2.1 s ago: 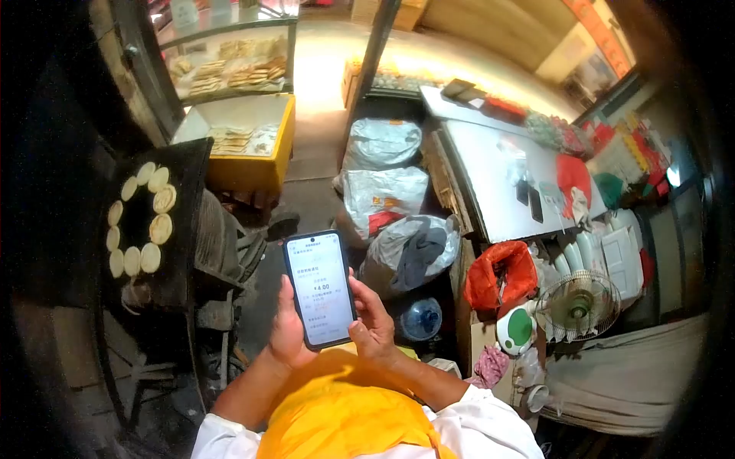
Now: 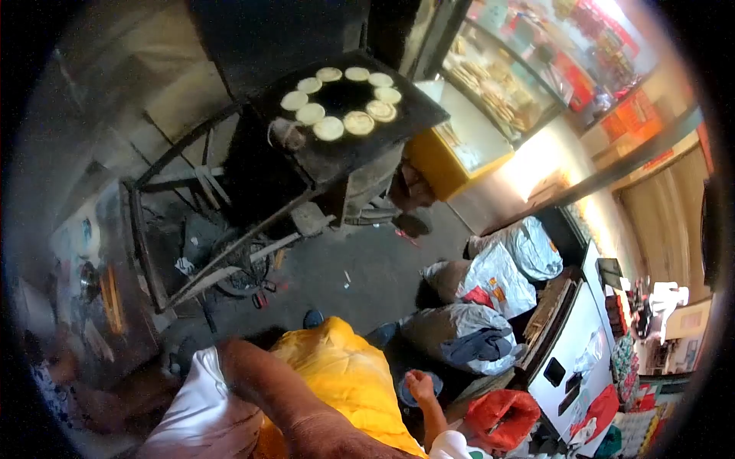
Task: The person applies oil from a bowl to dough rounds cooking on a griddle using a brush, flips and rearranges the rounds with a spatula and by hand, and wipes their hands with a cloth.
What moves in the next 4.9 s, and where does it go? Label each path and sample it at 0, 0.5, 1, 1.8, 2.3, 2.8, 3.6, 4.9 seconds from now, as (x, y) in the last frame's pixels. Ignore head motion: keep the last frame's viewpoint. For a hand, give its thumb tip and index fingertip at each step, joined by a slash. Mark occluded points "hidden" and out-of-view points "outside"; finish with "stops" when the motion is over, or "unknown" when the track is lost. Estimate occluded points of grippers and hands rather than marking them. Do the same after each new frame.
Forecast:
pair of wooden rolling pins: (110, 301) (110, 301) (110, 301) (104, 301) (130, 348) (99, 326) (95, 316) (95, 316)
steel oil bowl: (88, 279) (88, 279) (88, 279) (88, 279) (88, 279) (88, 279) (89, 283) (109, 296)
orange-handled brush: hidden hidden (93, 282) (93, 282) (93, 282) (93, 282) (93, 282) (165, 300)
brown-handled brush: hidden hidden hidden hidden (91, 294) (91, 294) (96, 293) (125, 320)

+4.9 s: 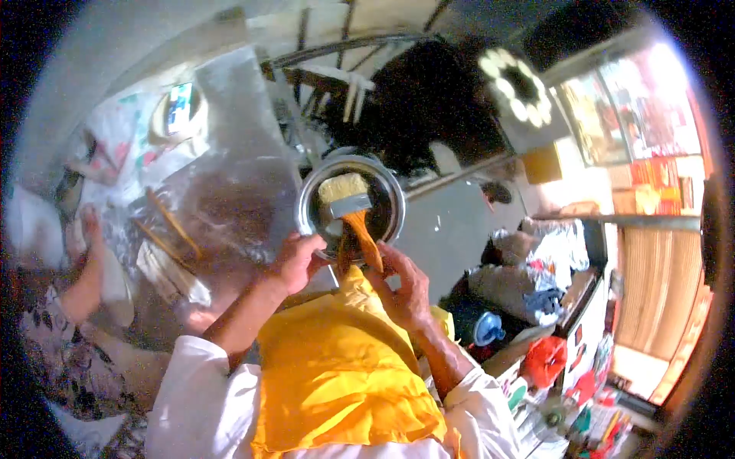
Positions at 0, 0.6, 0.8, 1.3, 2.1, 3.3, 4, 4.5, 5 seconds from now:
steel oil bowl: (350, 208) (501, 260) (530, 263) (554, 240) (564, 148) (537, 110) (527, 92) (506, 76) (496, 64)
orange-handled brush: (355, 218) (512, 268) (487, 289) (530, 258) (548, 181) (534, 130) (500, 112) (484, 84) (507, 65)
brown-handled brush: (346, 247) (346, 247) (489, 262) (516, 243) (530, 158) (498, 135) (483, 125) (466, 111) (461, 100)
left hand: (323, 245)/(330, 240) (470, 264)/(473, 262) (504, 250)/(507, 261) (533, 248)/(530, 244) (549, 155)/(544, 152) (528, 125)/(522, 125) (518, 107)/(512, 109) (499, 94)/(492, 97) (490, 80)/(480, 82)
right hand: (373, 276)/(383, 246) (549, 288)/(556, 279) (542, 300)/(549, 292) (571, 264)/(572, 258) (585, 169)/(581, 167) (565, 125)/(559, 124) (540, 100)/(535, 100) (521, 75)/(517, 73) (527, 67)/(522, 64)

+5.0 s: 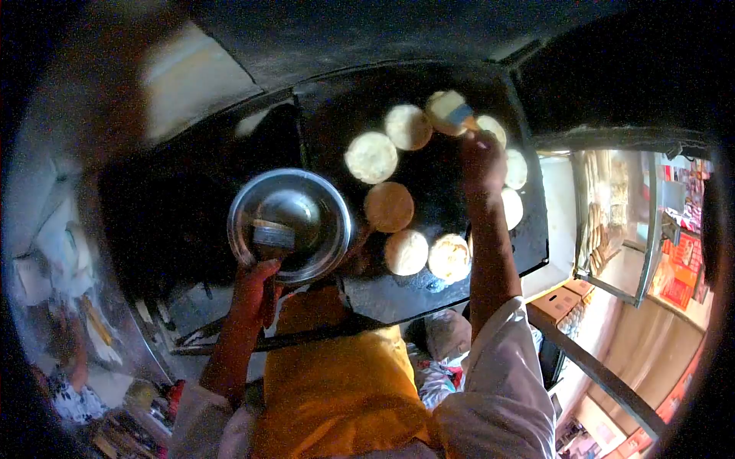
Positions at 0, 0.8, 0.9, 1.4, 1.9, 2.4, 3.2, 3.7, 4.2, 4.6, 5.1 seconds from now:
steel oil bowl: (289, 226) (334, 247) (348, 263) (392, 312) (408, 330) (363, 326) (316, 295) (298, 285) (288, 285) (309, 295) (350, 315)
orange-handled brush: (464, 118) (536, 205) (521, 222) (497, 270) (488, 270) (539, 252) (522, 189) (482, 135) (375, 172) (387, 250) (433, 286)
brown-handled brush: (271, 251) (312, 269) (326, 287) (370, 335) (378, 353) (343, 352) (299, 319) (284, 307) (276, 309) (295, 320) (330, 338)
left hand: (273, 262)/(270, 250) (315, 287)/(317, 268) (329, 301)/(333, 275) (372, 349)/(374, 315) (379, 358)/(384, 326) (345, 361)/(350, 331) (303, 334)/(300, 310) (284, 319)/(285, 320) (278, 321)/(277, 319) (297, 334)/(298, 308) (331, 350)/(334, 321)
right hand: (488, 141)/(480, 132) (550, 228)/(543, 226) (545, 243)/(539, 239) (525, 295)/(518, 287) (517, 299)/(512, 292) (527, 289)/(537, 278) (520, 210)/(525, 194) (483, 161)/(484, 144) (396, 214)/(385, 193) (398, 309)/(393, 293) (436, 334)/(440, 323)

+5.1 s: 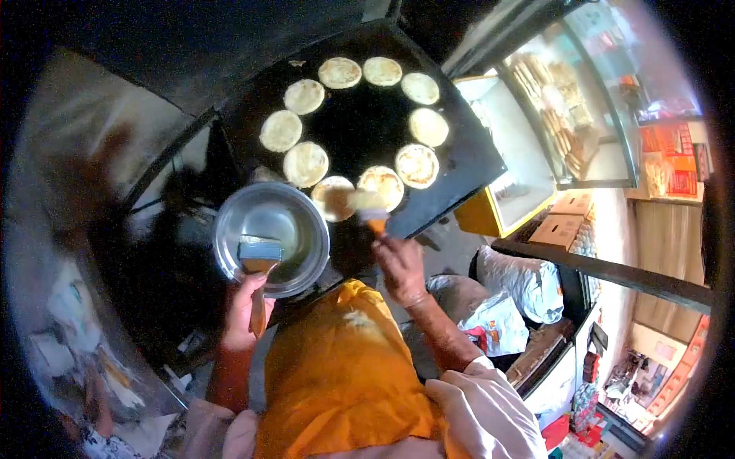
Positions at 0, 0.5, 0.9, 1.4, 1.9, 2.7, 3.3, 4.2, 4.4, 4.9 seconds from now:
steel oil bowl: (271, 240) (282, 286) (265, 370) (158, 385) (121, 353) hidden hidden hidden hidden hidden
orange-handled brush: (373, 217) (322, 262) (274, 353) (274, 353) hidden hidden hidden hidden hidden hidden
brown-handled brush: (258, 266) (271, 296) (258, 372) (167, 381) hidden hidden hidden hidden hidden hidden
left hand: (259, 275)/(262, 251) (272, 300)/(279, 279) (260, 367)/(270, 353) (171, 384)/(169, 376) (129, 363)/(132, 355) (271, 390)/(272, 387) (309, 381)/(311, 371) (335, 355)/(337, 351) (337, 368)/(337, 371) (349, 391)/(349, 389)
right hand: (386, 258)/(380, 240) (351, 332)/(341, 317) (322, 403)/(319, 382) (389, 368)/(392, 366) (327, 402)/(331, 398) (348, 434)/(354, 429) (346, 413)/(344, 403) (372, 435)/(368, 432) outside/(421, 455) (460, 447)/(459, 445)

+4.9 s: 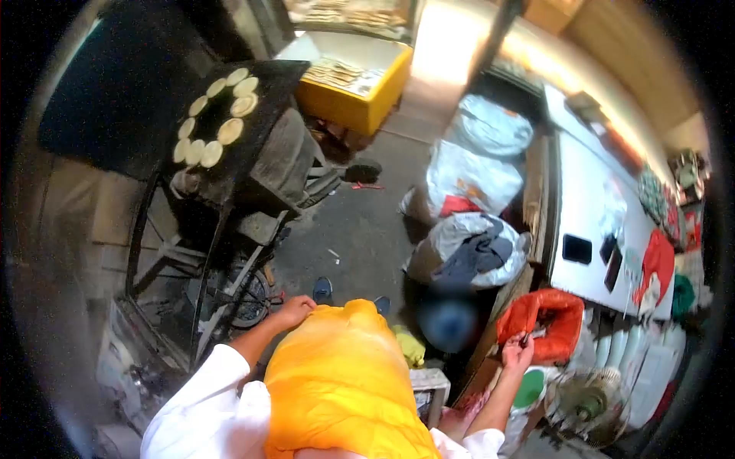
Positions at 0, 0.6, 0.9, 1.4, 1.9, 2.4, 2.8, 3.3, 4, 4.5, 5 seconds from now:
long slotted metal spatula: (525, 339) (362, 213) (230, 153) (208, 128) (183, 128) (193, 137) (203, 135) (198, 141) (229, 173) (251, 159) (248, 148)
left hand: (311, 307)/(314, 308) (227, 248)/(230, 243) (170, 174)/(175, 172) (162, 136)/(168, 138) (167, 115)/(177, 119) (167, 150)/(172, 154) (161, 154)/(164, 159) (176, 143)/(185, 149) (204, 145)/(207, 144) (197, 133)/(203, 133) (215, 125)/(214, 124)
right hand: (531, 335)/(528, 333) (357, 251)/(354, 249) (242, 181)/(245, 181) (218, 137)/(219, 140) (192, 133)/(194, 136) (204, 135)/(205, 138) (216, 133)/(216, 135) (210, 141)/(215, 144) (238, 189)/(241, 190) (256, 178)/(260, 178) (253, 169)/(258, 169)

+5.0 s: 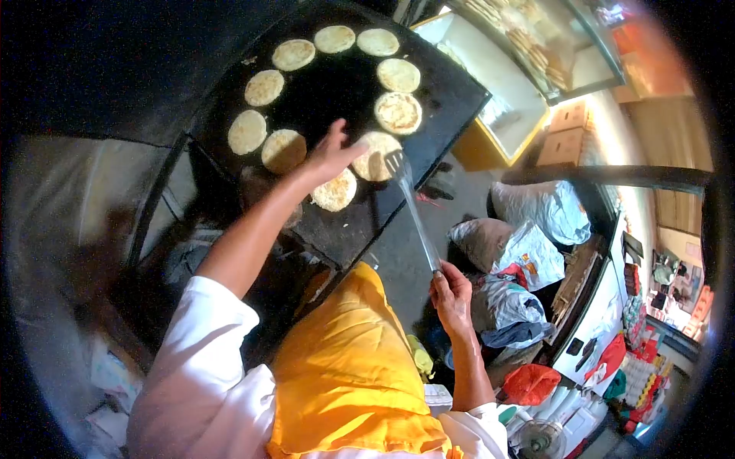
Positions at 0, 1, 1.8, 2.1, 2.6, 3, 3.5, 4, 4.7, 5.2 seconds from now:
long slotted metal spatula: (417, 218) (444, 199) (456, 178) (465, 171) (482, 118) (460, 102) (453, 74) (440, 56) (378, 37) (347, 49)
dough round: (377, 42) (377, 42) (377, 42) (377, 42) (377, 42) (377, 42) (377, 42) (397, 46) (397, 40) (397, 40)
dough round: (397, 112) (397, 112) (365, 112) (363, 112) (388, 122) stops
left hand: (368, 148)/(343, 124) (297, 125)/(292, 109) (356, 103)/(343, 94) (354, 109)/(339, 94) (378, 74)/(366, 77) (397, 47)/(373, 56) (362, 27)/(349, 36) (377, 18)/(356, 30) (300, 22)/(294, 33) (278, 42)/(266, 44)
right hand: (437, 275)/(433, 264) (460, 253)/(456, 243) (476, 224)/(469, 220) (494, 216)/(486, 212) (513, 153)/(506, 155) (494, 135)/(487, 136) (485, 99)/(477, 94) (473, 83)/(468, 84) (429, 67)/(418, 59) (397, 73)/(388, 69)

